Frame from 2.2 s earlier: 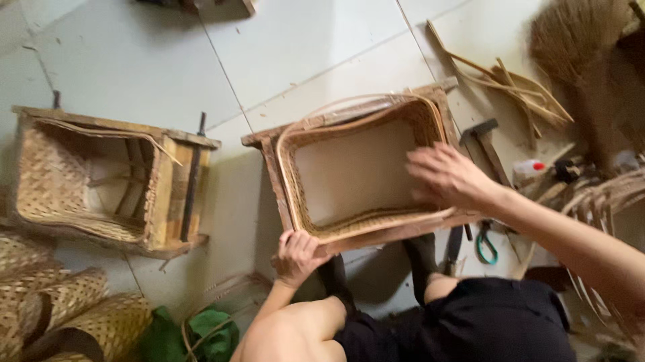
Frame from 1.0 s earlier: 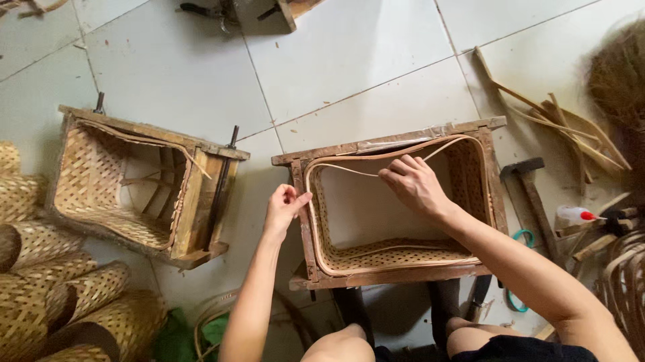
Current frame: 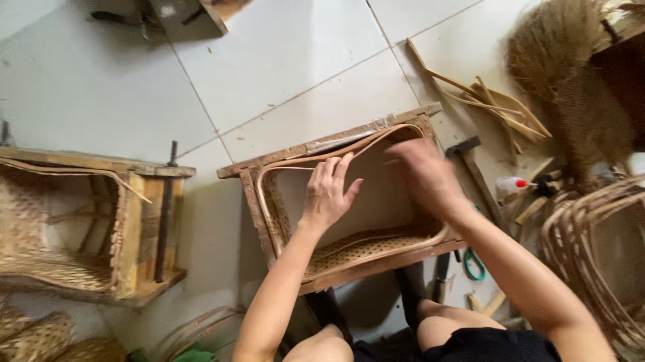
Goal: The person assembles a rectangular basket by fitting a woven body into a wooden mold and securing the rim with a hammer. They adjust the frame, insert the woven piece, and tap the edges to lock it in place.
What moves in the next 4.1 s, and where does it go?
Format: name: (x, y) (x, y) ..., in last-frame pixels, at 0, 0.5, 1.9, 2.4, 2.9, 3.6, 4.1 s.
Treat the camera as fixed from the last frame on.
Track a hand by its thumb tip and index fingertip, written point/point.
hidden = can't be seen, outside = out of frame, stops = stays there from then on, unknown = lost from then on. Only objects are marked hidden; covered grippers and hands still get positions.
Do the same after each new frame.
left hand: (359, 178)/(348, 152) (365, 171)/(351, 151) (355, 161)/(337, 127) (358, 160)/(330, 136) (357, 155)/(330, 137) (327, 164)/(329, 152) (317, 163)/(328, 152)
right hand: (397, 166)/(400, 149) (430, 184)/(444, 170) (359, 251)/(363, 243) (339, 272)/(347, 261) (333, 265)/(342, 255) (373, 160)/(350, 145) (364, 154)/(348, 145)

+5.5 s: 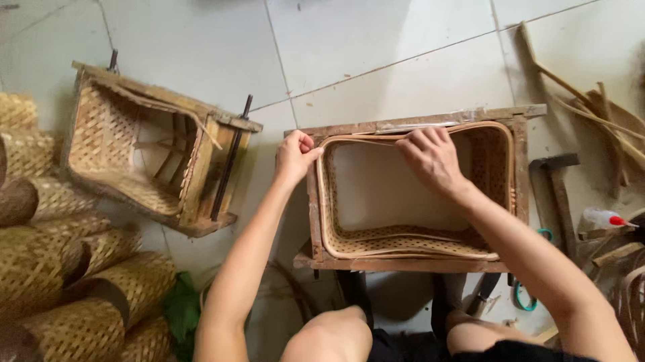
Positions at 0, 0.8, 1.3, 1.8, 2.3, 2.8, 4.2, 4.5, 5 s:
large brown wooden mold with woven basket: (415, 193) (408, 203) (403, 202) (401, 187) (408, 198) (400, 204) (324, 171) (333, 199) (372, 194)
thin bamboo rim hoop: (408, 143) (422, 140) (420, 139) (414, 138) (414, 138) (411, 154) (383, 133) (397, 175) (427, 165)
small yellowish wooden mold with woven basket: (153, 153) (153, 153) (153, 153) (153, 153) (155, 146) (162, 104) stops
short bamboo strip: hidden hidden hidden hidden hidden hidden (612, 142) (598, 125) outside
left hand: (322, 151)/(310, 145) (433, 149)/(411, 124) (429, 144)/(409, 125) (225, 179)/(192, 179) (197, 198)/(196, 188) (379, 278)/(369, 233) (353, 265)/(360, 245) (370, 281)/(374, 265) (432, 245)/(430, 234)
right hand: (406, 151)/(397, 142) (377, 265)/(381, 259) (375, 258)/(381, 252) (509, 217)/(492, 206) (549, 234)/(522, 226) (544, 255)/(514, 244) (620, 216)/(625, 206) (599, 134)/(596, 126) (641, 127)/outside

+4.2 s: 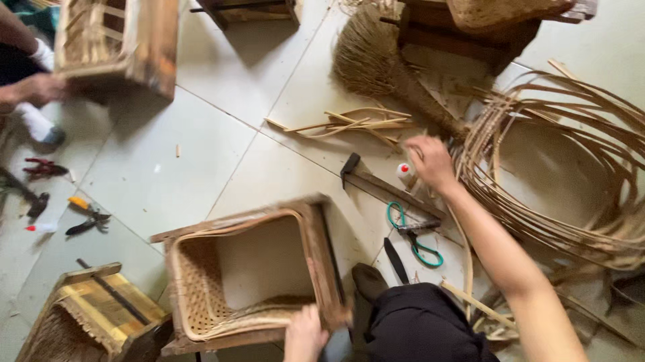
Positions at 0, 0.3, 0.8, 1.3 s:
large brown wooden mold with woven basket: (252, 279) (273, 293) (281, 268) (270, 263)
thin bamboo rim hoop: (240, 227) (270, 244) (264, 228) (252, 221)
short bamboo strip: (358, 123) (346, 120) (315, 130) hidden
left hand: (322, 332)/(313, 311) (339, 333)/(333, 317) (339, 267)/(334, 260) (341, 248)/(311, 231)
right hand: (408, 151)/(405, 143) (358, 120)/(354, 117) (319, 124)/(321, 115) (156, 234)/(159, 214)

